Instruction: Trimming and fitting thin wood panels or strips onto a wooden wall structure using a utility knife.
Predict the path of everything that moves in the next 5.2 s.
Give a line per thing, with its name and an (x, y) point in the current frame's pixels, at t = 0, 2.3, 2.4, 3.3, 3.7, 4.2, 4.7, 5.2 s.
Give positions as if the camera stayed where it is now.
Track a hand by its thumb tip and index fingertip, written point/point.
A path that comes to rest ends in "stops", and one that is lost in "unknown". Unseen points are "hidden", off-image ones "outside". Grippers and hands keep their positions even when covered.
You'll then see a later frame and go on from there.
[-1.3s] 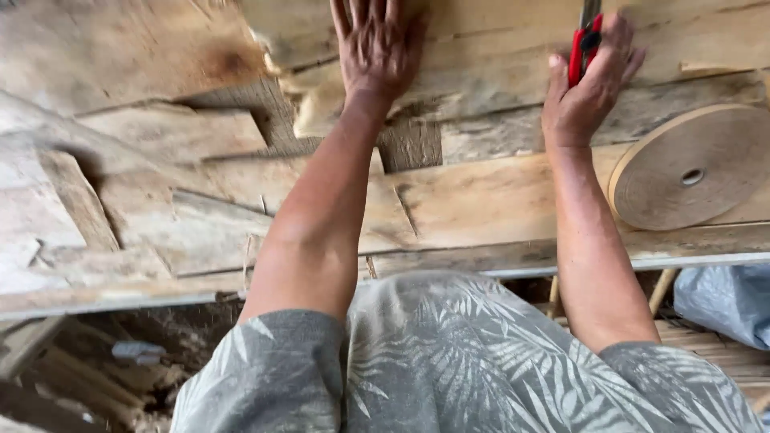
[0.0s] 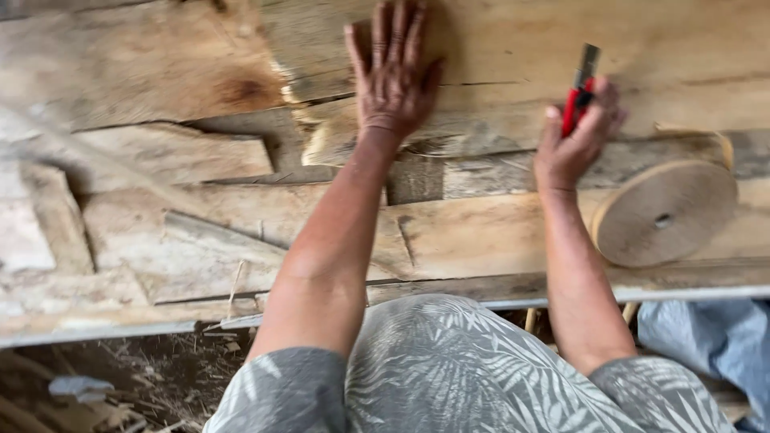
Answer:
red utility knife: (580, 96) (591, 101) (593, 100) (577, 128) (564, 144) (564, 141) (561, 128) (576, 134)
right hand: (554, 113)/(599, 87) (566, 119)/(585, 115) (568, 118)/(587, 113) (559, 134)/(591, 107) (548, 145)/(579, 120) (548, 141)/(577, 118) (545, 134)/(576, 108) (560, 143)/(584, 118)

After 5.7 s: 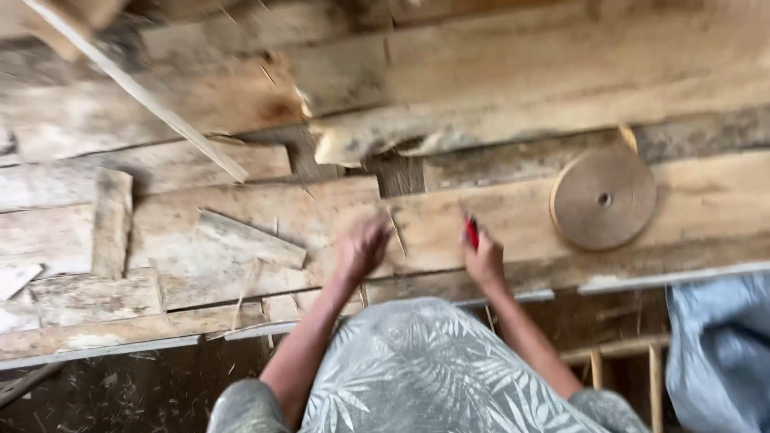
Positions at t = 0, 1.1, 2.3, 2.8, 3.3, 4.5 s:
red utility knife: (472, 232) (397, 214) outside (432, 116) (444, 210) (341, 180)
long pale veneer strip: hidden hidden hidden (232, 74) (250, 208) (223, 213)
left hand: (379, 228)/(385, 213) (284, 248)/(299, 225) outside outside (142, 188)/(121, 174) (90, 32)/(109, 34)
right hand: (464, 228)/(468, 231) (380, 226)/(381, 227) outside (405, 92)/(407, 106) (422, 193)/(427, 206) (322, 186)/(328, 190)

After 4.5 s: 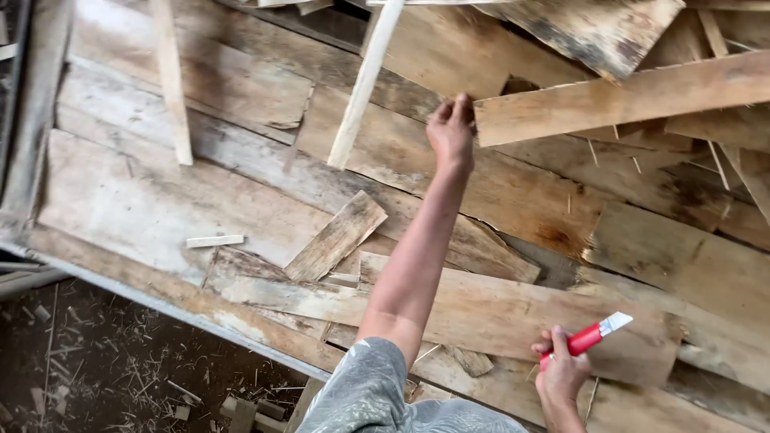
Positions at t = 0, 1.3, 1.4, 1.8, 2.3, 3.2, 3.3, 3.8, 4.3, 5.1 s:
red utility knife: (585, 339) (629, 404) (660, 412) outside outside outside outside (749, 324) (750, 327) (763, 314)
long pale veneer strip: (481, 313) (481, 313) (481, 313) (512, 330) (490, 366) (476, 358) stops
notched veneer piece with narrow tail: (590, 102) (575, 338) (608, 341) (732, 341) outside outside outside (680, 282) (677, 280) (686, 272)
left hand: (460, 98)/(470, 105) (550, 375)/(558, 369) (532, 355)/(557, 347) (550, 322)/(544, 287) (552, 352)/(547, 340) (595, 287)/(574, 265) (592, 286)/(576, 266) (603, 265)/(591, 233) (594, 247)/(581, 218) (592, 218)/(595, 211)
right hand: (557, 328)/(558, 334) (598, 388)/(603, 383) (629, 394)/(634, 390) (744, 389)/(752, 389) outside outside outside (712, 321)/(717, 318) (716, 321)/(719, 319) (723, 306)/(734, 307)

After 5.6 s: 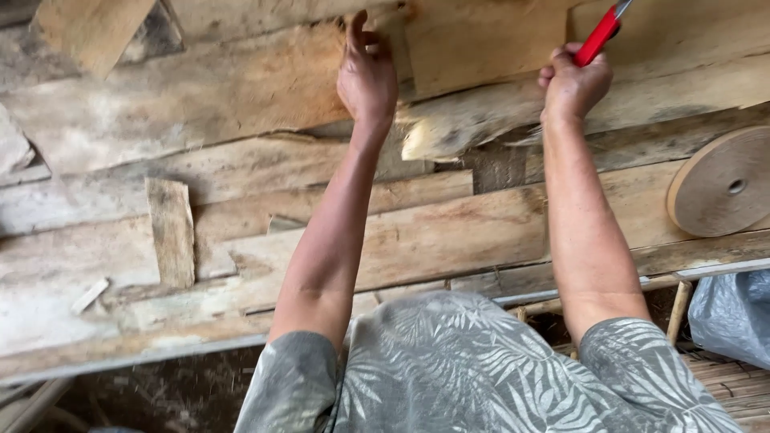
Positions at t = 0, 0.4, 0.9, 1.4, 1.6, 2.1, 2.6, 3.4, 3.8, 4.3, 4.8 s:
red utility knife: (599, 34) (587, 30) (586, 35) (582, 39) (590, 40) (575, 42) (579, 132) (615, 140) (614, 131) (611, 130) (607, 125)
notched veneer piece with narrow tail: (511, 30) (504, 27) (509, 30) (505, 31) (507, 35) (511, 55) (514, 127) (519, 194) stops
left hand: (379, 46)/(364, 15) (437, 57)/(418, 12) (436, 59)/(421, 15) (429, 55)/(405, 10) (433, 55)/(412, 13) (416, 50)/(401, 15) (404, 49)/(384, 16) (430, 17)/outside (415, 3)/outside (417, 0)/outside unknown
right hand: (556, 54)/(565, 46) (550, 47)/(555, 43) (548, 49)/(552, 45) (545, 56)/(549, 52) (550, 61)/(555, 58) (553, 74)/(555, 67) (556, 152)/(559, 136) (591, 134)/(583, 141) (583, 124)/(582, 135) (580, 125)/(582, 134) (576, 121)/(578, 130)

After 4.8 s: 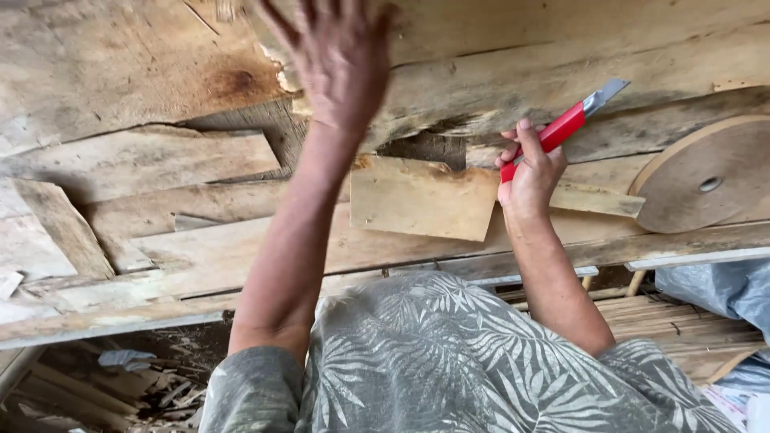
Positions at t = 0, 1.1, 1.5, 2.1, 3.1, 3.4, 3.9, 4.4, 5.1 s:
red utility knife: (561, 129) (526, 99) (477, 17) outside (475, 16) (562, 110) (587, 120) (579, 122) (579, 114)
right hand: (524, 121)/(528, 129) (493, 123)/(512, 101) (471, 48)/outside (470, 27)/outside (458, 47)/(477, 35) (535, 118)/(550, 124) (550, 117)/(562, 124) (546, 120)/(557, 124) (544, 109)/(562, 113)

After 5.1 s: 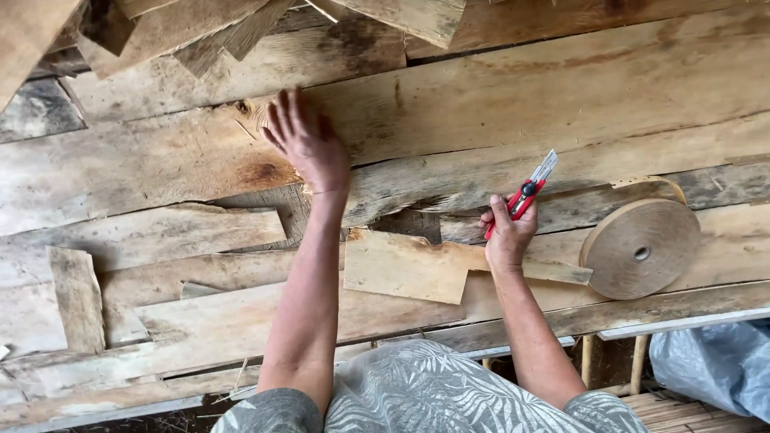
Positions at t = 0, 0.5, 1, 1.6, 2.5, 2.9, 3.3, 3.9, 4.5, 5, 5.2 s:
red utility knife: (523, 196) (521, 196) (519, 186) (514, 187) (512, 188) (496, 158) (532, 150) stops
left hand: (327, 113)/(299, 86) (398, 132)/(371, 97) (415, 150)/(393, 121) (414, 151)/(395, 136) (429, 142)/(413, 123) (428, 142)/(408, 116) unknown
right hand: (496, 193)/(511, 196) (495, 197)/(508, 199) (494, 193)/(506, 194) (493, 194)/(498, 197) (489, 197)/(498, 198) (500, 174)/(503, 151) (517, 160)/(527, 146) (515, 158)/(525, 145) (517, 159)/(528, 141) (517, 161)/(524, 147) (517, 160)/(524, 147)

